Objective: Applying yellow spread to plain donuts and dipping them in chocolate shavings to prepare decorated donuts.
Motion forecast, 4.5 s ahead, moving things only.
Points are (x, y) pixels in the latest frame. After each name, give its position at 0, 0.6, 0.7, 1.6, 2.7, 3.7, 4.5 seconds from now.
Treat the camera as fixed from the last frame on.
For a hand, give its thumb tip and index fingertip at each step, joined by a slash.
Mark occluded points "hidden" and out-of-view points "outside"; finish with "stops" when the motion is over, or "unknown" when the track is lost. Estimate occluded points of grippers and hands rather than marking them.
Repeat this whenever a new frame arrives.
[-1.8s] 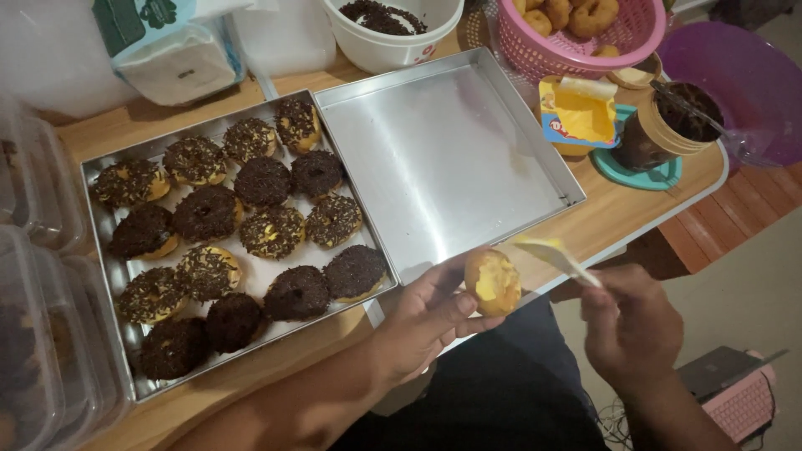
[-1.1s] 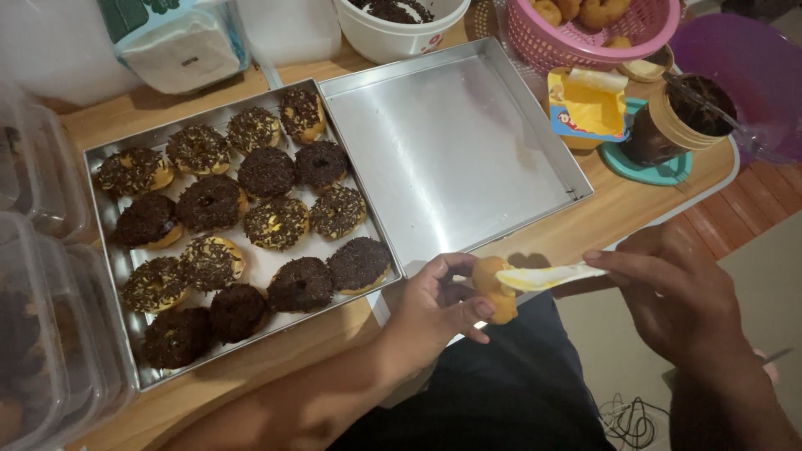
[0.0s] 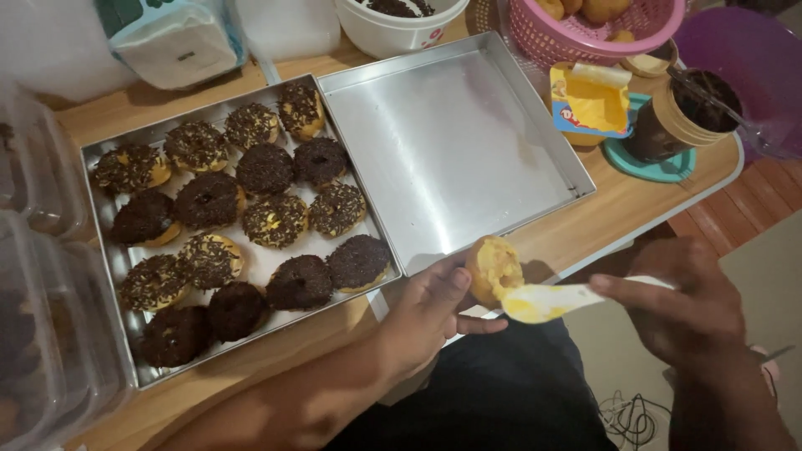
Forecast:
white plastic spoon: (564, 299) (563, 263) (546, 288) (557, 288) (561, 298) (554, 292) (638, 202)
left hand: (466, 275)/(491, 249) (462, 275)/(491, 244) (459, 273)/(490, 243) (493, 297)/(490, 243) (474, 286)/(483, 250) (473, 285)/(477, 256) (471, 287)/(474, 250)
right hand: (617, 275)/(601, 274) (613, 267)/(600, 257) (597, 282)/(585, 272) (608, 278)/(597, 273) (601, 287)/(598, 276) (612, 277)/(597, 278) (700, 218)/(703, 216)

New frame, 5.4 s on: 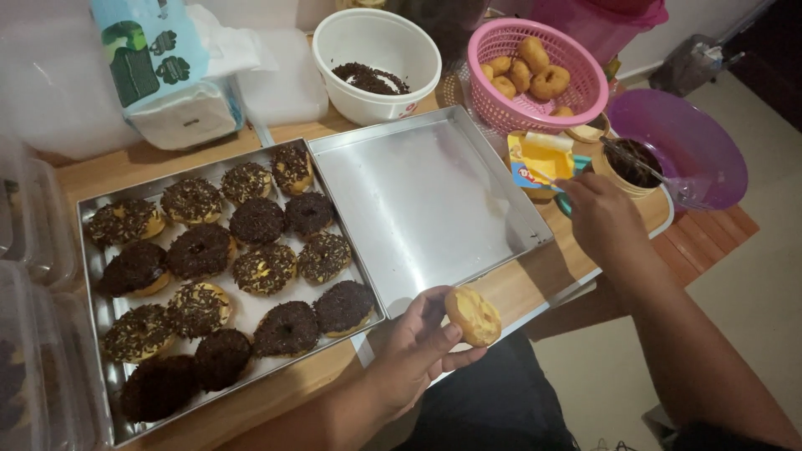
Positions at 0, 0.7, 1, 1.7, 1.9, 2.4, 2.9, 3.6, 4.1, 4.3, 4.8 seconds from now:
ring donut: (472, 316) (472, 314) (469, 310) (459, 302) (459, 304) (463, 310) (465, 304) (470, 310) (467, 311) (467, 315) (467, 304)
white plastic spoon: (549, 183) (564, 172) (568, 175) (535, 292) (506, 323) (503, 333) (536, 344) (526, 336) (522, 332) (529, 303) (545, 311)
left hand: (458, 328)/(457, 298) (457, 327)/(456, 297) (449, 317)/(458, 288) (430, 299)/(458, 279) (432, 301)/(463, 287) (432, 305)/(471, 293) (437, 304)/(459, 279) (444, 317)/(464, 284) (439, 309)/(471, 289) (439, 309)/(471, 292) (448, 322)/(454, 278)
right hand: (586, 201)/(561, 178) (592, 196)/(571, 173) (607, 189)/(590, 174) (575, 319)/(580, 304) (539, 348)/(549, 339) (527, 356)/(536, 347) (583, 347)/(576, 335) (565, 334)/(572, 331) (566, 336)/(572, 325) (573, 318)/(582, 312) (593, 330)/(586, 312)

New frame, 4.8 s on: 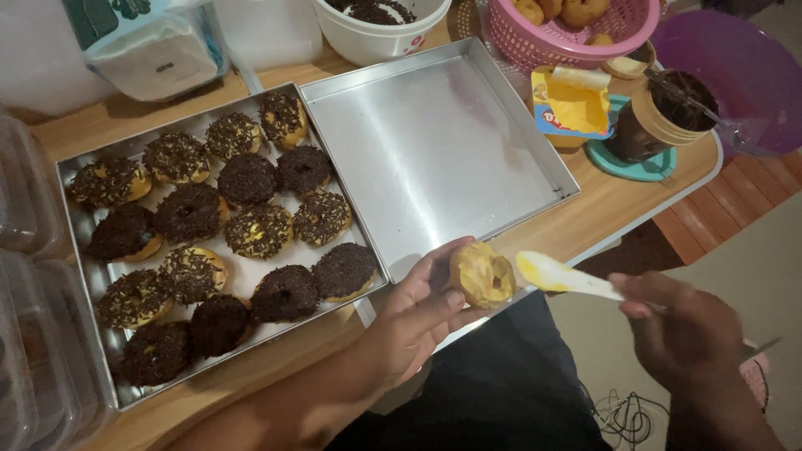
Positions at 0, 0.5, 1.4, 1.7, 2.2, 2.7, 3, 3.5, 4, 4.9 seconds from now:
ring donut: (482, 276) (478, 275) (476, 273) (481, 273) (479, 271) (488, 285) (494, 290) (494, 291) (485, 289) (476, 290)
white plastic spoon: (570, 279) (547, 292) (576, 307) (539, 321) (541, 298) (540, 301) (543, 290) (552, 312) (552, 293) (555, 309)
left hand: (460, 297)/(469, 245) (466, 301)/(460, 254) (464, 295)/(457, 254) (464, 294)/(465, 250) (460, 293)/(468, 244) (471, 304)/(482, 250) (478, 314)/(487, 256) (481, 312)/(487, 256) (448, 282)/(486, 264) (441, 275)/(491, 266)
right hand: (626, 302)/(618, 281) (612, 309)/(594, 297) (634, 322)/(622, 300) (605, 326)/(595, 312) (610, 308)/(586, 296) (606, 314)/(583, 299) (605, 308)/(586, 296) (615, 318)/(592, 308) (614, 306)/(593, 298) (616, 311)/(597, 290)

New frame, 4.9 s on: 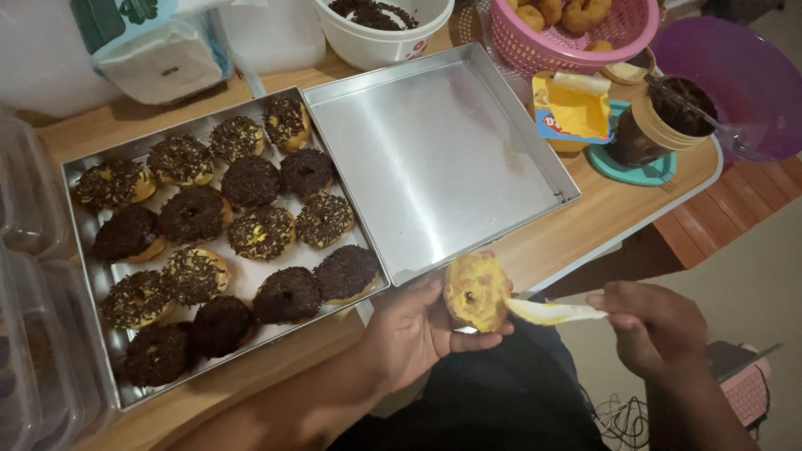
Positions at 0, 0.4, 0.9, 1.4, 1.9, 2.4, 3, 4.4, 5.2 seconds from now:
ring donut: (477, 292) (474, 274) (467, 265) (476, 278) (491, 285) (491, 288) (484, 287) (482, 286) (533, 168)
white plastic spoon: (556, 312) (542, 295) (528, 315) (531, 298) (545, 291) (542, 293) (546, 264) (596, 145) (596, 145)
left hand: (443, 278)/(492, 269) (444, 276)/(467, 246) (453, 287)/(440, 254) (471, 306)/(452, 261) (477, 310)/(479, 255) (481, 307)/(480, 251) (449, 282)/(479, 248) (447, 275)/(491, 258) (433, 256)/(520, 306)
right hand: (618, 313)/(598, 293) (600, 316)/(583, 292) (591, 329)/(568, 320) (584, 320)/(583, 322) (606, 315)/(589, 311) (598, 321)/(593, 299) (595, 296)/(592, 281) (580, 271)/(531, 225) (537, 153)/(523, 141)

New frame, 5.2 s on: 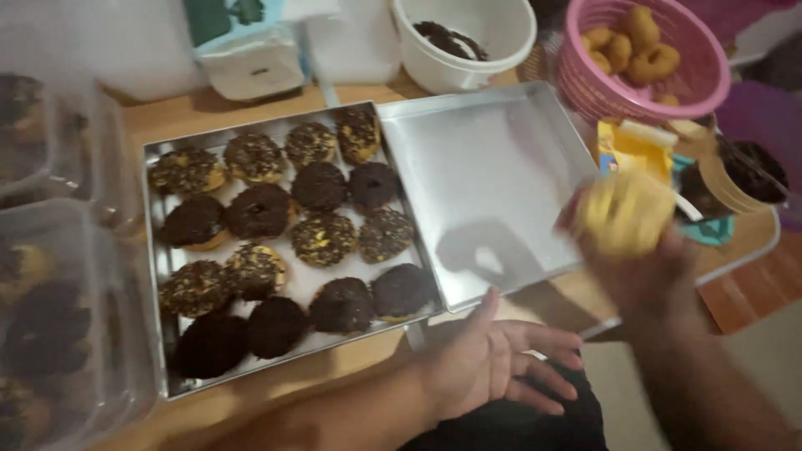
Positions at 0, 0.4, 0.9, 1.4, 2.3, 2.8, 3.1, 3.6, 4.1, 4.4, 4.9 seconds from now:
ring donut: (625, 214) (456, 13) (446, 31) (444, 28) outside outside (450, 11) (420, 17) (432, 14) (439, 12) (453, 9)
left hand: (491, 284)/(576, 347) (485, 275)/(538, 352) (472, 265)/(526, 333) (470, 265)/(521, 331) (465, 268)/(516, 333) (468, 274)/(516, 340) (469, 271)/(520, 336) stops
right hand: (635, 200)/(614, 186) (454, 31)/outside (451, 51)/(448, 44) (446, 32)/(449, 16) outside outside (449, 6)/(454, 5) (418, 13)/(424, 16) (401, 26)/(393, 46) (416, 32)/(420, 56) (463, 3)/outside

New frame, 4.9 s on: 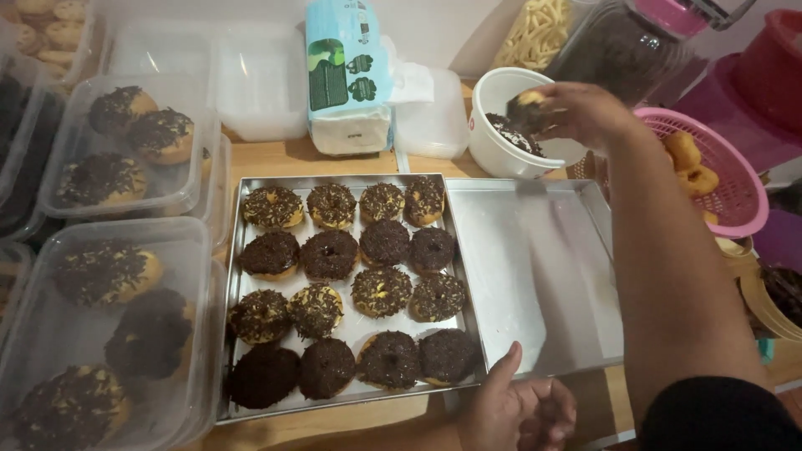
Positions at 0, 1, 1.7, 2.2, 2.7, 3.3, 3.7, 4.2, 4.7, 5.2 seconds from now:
ring donut: (530, 111) (514, 108) (532, 134) (553, 108) (626, 377) (644, 431) (639, 433) (665, 442) (639, 435) (641, 432)
white tub of chocolate sprinkles: (524, 124) (524, 124) (524, 124) (565, 92) (662, 387) outside (710, 450) (728, 447) (706, 431) (703, 425)
right hand: (541, 109)/(526, 99) (521, 108)/(516, 99) (526, 112)/(534, 124) (562, 150)/(562, 130) outside outside/(654, 434) outside/(656, 440) outside/(688, 444) outside/(647, 441) outside/(654, 426)

